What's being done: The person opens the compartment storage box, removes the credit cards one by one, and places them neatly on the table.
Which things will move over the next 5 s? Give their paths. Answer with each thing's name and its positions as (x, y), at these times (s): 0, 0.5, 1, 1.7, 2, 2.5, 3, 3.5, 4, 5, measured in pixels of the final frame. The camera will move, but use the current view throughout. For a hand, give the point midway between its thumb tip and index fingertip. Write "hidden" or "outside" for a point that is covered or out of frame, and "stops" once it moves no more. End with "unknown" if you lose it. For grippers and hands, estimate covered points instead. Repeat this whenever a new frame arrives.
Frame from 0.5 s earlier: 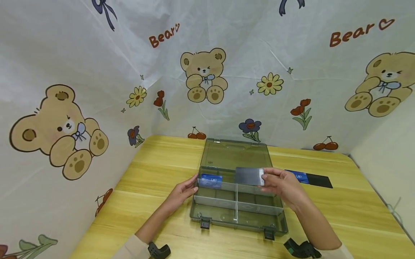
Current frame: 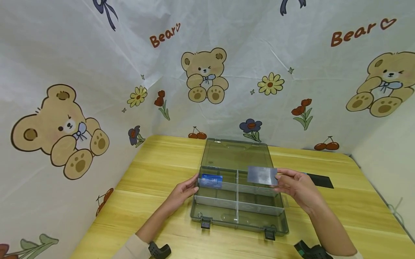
black card: (262, 176) (273, 177) (284, 179) (298, 181) (301, 182) (304, 184) (305, 188) stops
right hand: (278, 174) (290, 176) (303, 180) (316, 183) (319, 184) (321, 186) (321, 189) stops

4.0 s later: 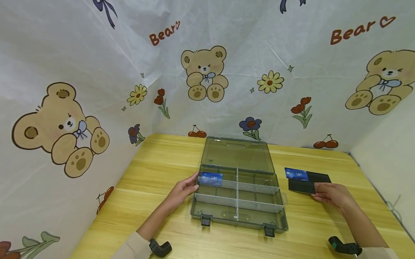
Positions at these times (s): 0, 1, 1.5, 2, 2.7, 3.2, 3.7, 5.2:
right hand: (316, 188) (319, 188) (322, 188) (321, 185) (306, 196) (306, 199) (307, 199) (307, 183)

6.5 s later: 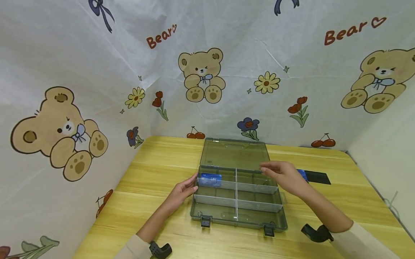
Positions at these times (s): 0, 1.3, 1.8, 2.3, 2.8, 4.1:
right hand: (264, 168) (233, 162) (231, 164) (227, 166) (227, 166) (220, 172)

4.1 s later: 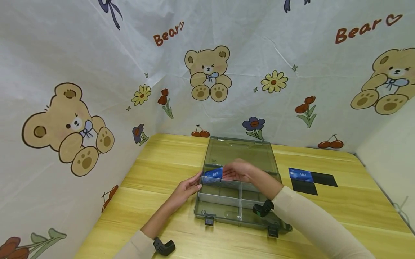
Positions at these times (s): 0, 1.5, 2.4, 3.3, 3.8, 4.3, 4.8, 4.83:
blue VIP card: (213, 176) (218, 168) (228, 168) (248, 172) (262, 170) (274, 169) (289, 164) (291, 164)
right hand: (225, 171) (229, 166) (241, 167) (262, 171) (276, 169) (290, 168) (305, 167) (307, 167)

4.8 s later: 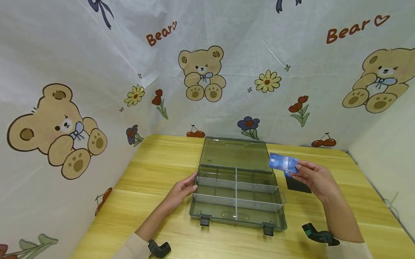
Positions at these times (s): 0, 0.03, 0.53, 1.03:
blue VIP card: (283, 163) (285, 163) (297, 163) (306, 164)
right hand: (299, 165) (300, 166) (313, 166) (323, 167)

